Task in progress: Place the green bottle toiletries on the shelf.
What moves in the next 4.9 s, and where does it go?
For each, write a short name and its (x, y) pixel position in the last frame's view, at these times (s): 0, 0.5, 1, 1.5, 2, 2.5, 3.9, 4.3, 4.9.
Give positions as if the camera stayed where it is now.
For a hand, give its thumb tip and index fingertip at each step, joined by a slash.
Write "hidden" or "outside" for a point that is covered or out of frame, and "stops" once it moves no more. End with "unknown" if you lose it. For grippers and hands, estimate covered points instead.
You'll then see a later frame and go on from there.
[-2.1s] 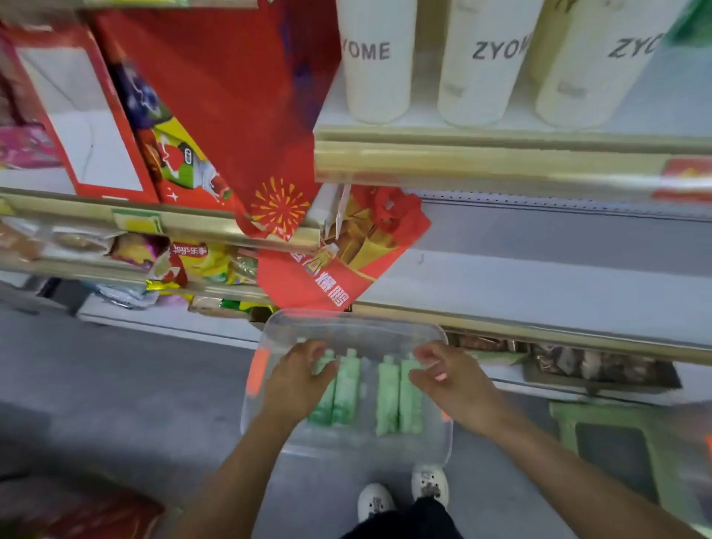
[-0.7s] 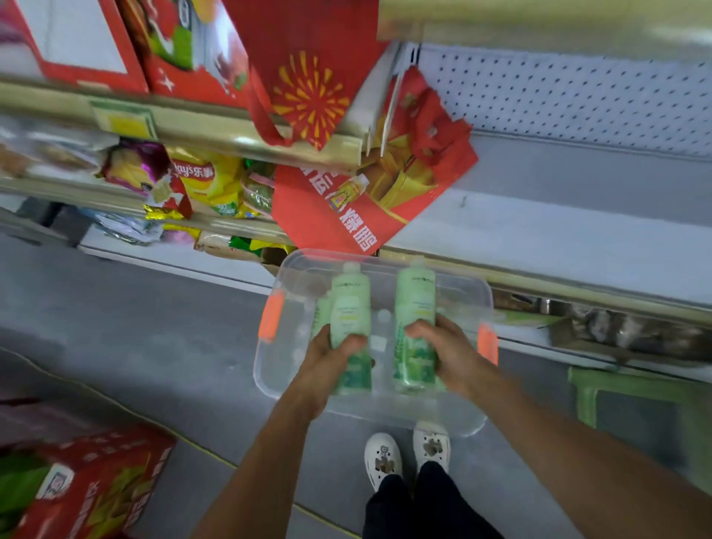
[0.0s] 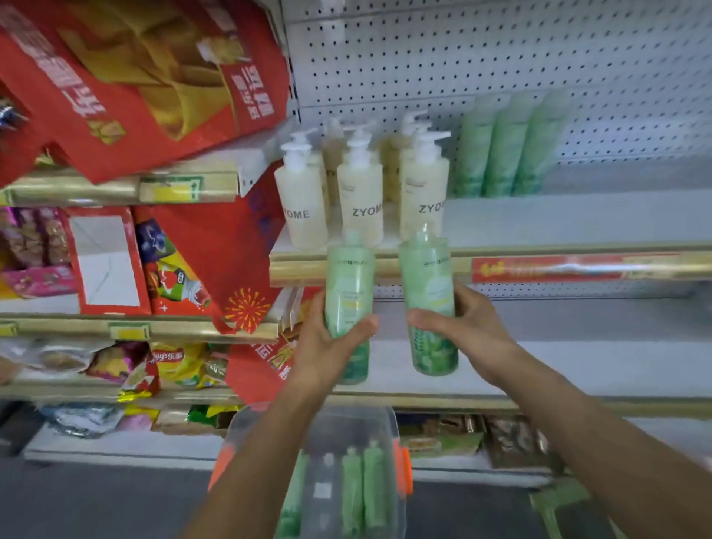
green bottle: (428, 302) (501, 170) (472, 167) (483, 165) (496, 163) (476, 169) (495, 140) stops
green bottle: (349, 306) (420, 205) (437, 198) (525, 172) (561, 152) (534, 158) hidden hidden hidden
green bottle: (293, 495) (293, 495) (293, 495) (293, 495) (293, 495) (293, 495) (293, 495) (293, 495) (306, 476)
green bottle: (352, 491) (352, 491) (352, 491) (352, 491) (352, 491) (352, 491) (352, 491) (352, 491) (335, 481)
left hand: (376, 317)/(352, 291) (449, 219)/(419, 199) (463, 213)/(438, 194) (544, 197)/(505, 173) (514, 142)/(503, 89) (483, 158)/(490, 105) (306, 446)/(296, 431) (300, 498)/(283, 481) (319, 496)/(292, 475)
right hand: (408, 320)/(416, 290) (483, 190)/(498, 164) (460, 183)/(474, 162) (528, 150)/(512, 139) (546, 140)/(556, 119) (523, 148)/(533, 130) (351, 454)/(360, 440) (346, 493)/(358, 490) (319, 498)/(353, 485)

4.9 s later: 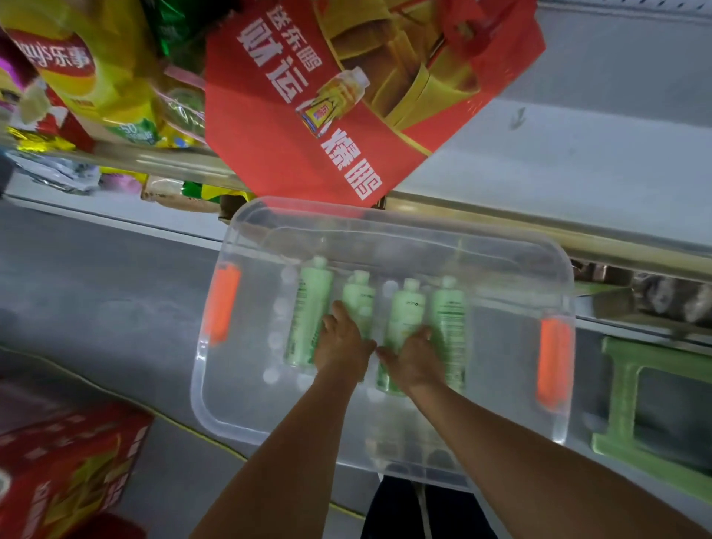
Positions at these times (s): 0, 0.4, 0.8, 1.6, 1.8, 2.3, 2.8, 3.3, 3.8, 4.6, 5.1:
green bottle: (356, 311) (361, 335) (407, 343) hidden hidden hidden hidden hidden hidden hidden hidden
green bottle: (403, 331) (412, 341) (550, 379) hidden hidden hidden hidden hidden hidden hidden hidden
left hand: (376, 342)/(335, 306) (384, 353)/(350, 324) (452, 402)/(405, 316) unknown
right hand: (376, 346)/(424, 332) (389, 358)/(418, 338) (498, 431)/(525, 359) unknown

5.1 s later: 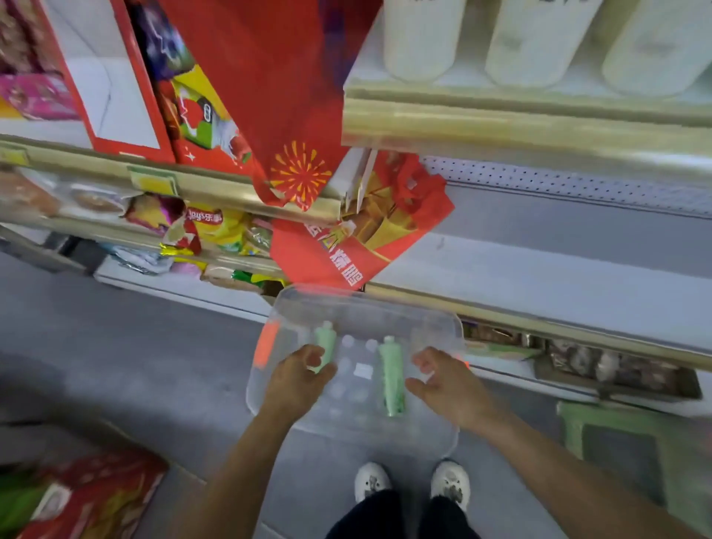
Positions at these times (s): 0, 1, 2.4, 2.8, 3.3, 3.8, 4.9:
green bottle: (324, 346) (332, 368) (704, 265) outside outside outside outside
green bottle: (392, 377) (389, 374) outside outside outside hidden outside
left hand: (335, 367)/(324, 355) (346, 371)/(326, 362) outside outside outside outside outside
right hand: (406, 379)/(412, 362) (376, 386)/(395, 370) outside unknown

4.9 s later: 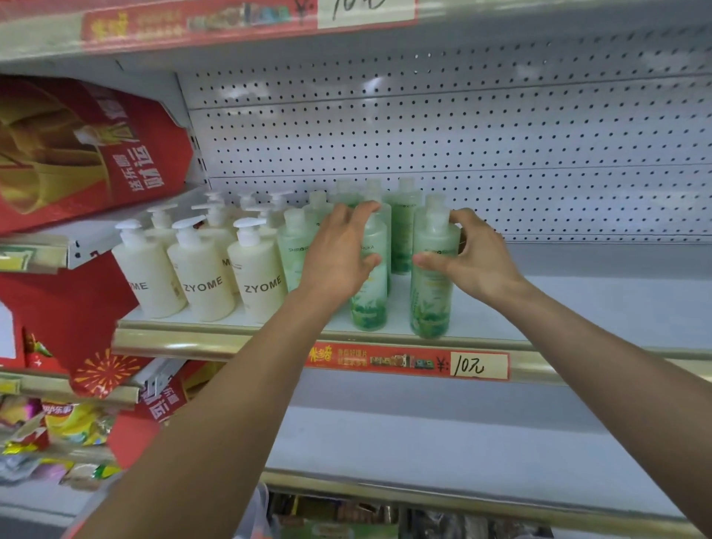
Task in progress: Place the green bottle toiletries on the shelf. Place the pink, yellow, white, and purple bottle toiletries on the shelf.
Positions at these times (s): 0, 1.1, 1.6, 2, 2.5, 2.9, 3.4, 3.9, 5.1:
pink pump bottle: hidden outside outside outside outside outside outside (635, 447) (522, 347)
pink pump bottle: hidden outside outside outside outside outside outside (693, 383) (493, 245)
left hand: (377, 252)/(374, 200) (473, 473)/(463, 410) outside outside outside outside (663, 494)/(625, 473) (625, 364)/(607, 369) (522, 281)/(506, 283)
right hand: (411, 257)/(441, 219) (575, 470)/(585, 438) outside outside outside outside outside outside/(697, 314) (505, 237)/(511, 203)

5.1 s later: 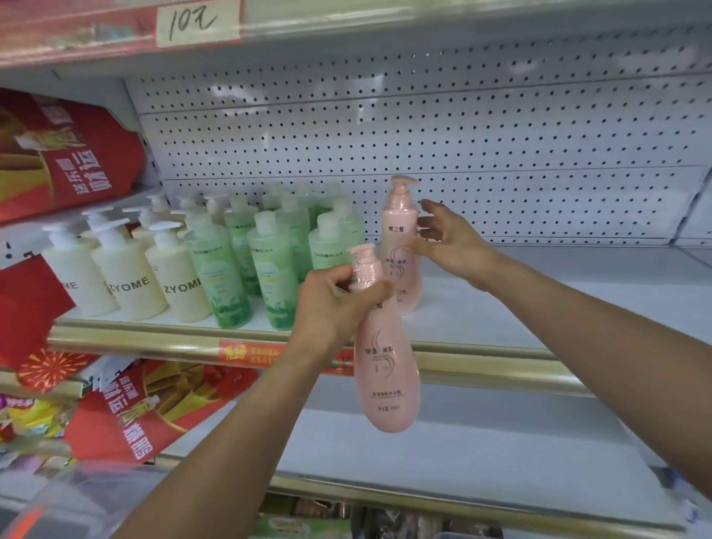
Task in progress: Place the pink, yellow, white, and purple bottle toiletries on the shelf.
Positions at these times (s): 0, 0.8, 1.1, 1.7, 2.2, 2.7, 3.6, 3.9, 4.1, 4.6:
pink pump bottle: (384, 347) (463, 252) (454, 254) (447, 232) stops
pink pump bottle: (400, 248) (403, 253) (402, 252) (403, 233) stops
left hand: (392, 284)/(381, 286) (420, 217)/(370, 163) (413, 229)/(373, 164) (430, 260)/(408, 199) (513, 485)/(493, 433) outside outside outside outside (549, 504)/(547, 496)
right hand: (400, 240)/(416, 207) (452, 279)/(460, 251) (443, 280)/(450, 254) (475, 270)/(500, 233) (588, 477)/(585, 444) outside outside outside outside (627, 485)/(620, 477)

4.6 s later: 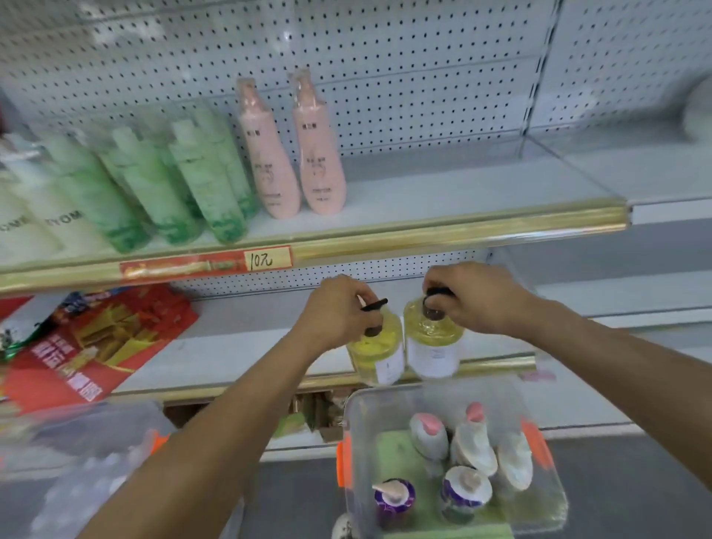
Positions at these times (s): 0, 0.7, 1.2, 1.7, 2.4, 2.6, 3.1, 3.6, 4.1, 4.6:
yellow bottle with black pump: (376, 345) (343, 237) (334, 230) (334, 228) (338, 232) (338, 231) (338, 224) (338, 226) (355, 210) (375, 169)
yellow bottle with black pump: (433, 336) (380, 161) (366, 162) (361, 158) (360, 151) (362, 148) (354, 133) (344, 94) stops
left hand: (378, 318)/(378, 314) (339, 191)/(342, 186) (329, 184)/(331, 180) (329, 181)/(332, 175) (330, 184)/(334, 176) (331, 183)/(334, 173) (333, 170)/(334, 169) (333, 175)/(336, 171) (354, 150)/(356, 144) (362, 86)/(383, 105)
right hand: (427, 294)/(426, 292) (395, 116)/(392, 118) (379, 127)/(375, 131) (385, 131)/(376, 134) (367, 162)/(379, 115) (366, 160)/(398, 116) (359, 146)/(383, 125) (370, 123)/(377, 122) (353, 221)/(354, 180) (363, 181)/(386, 149)

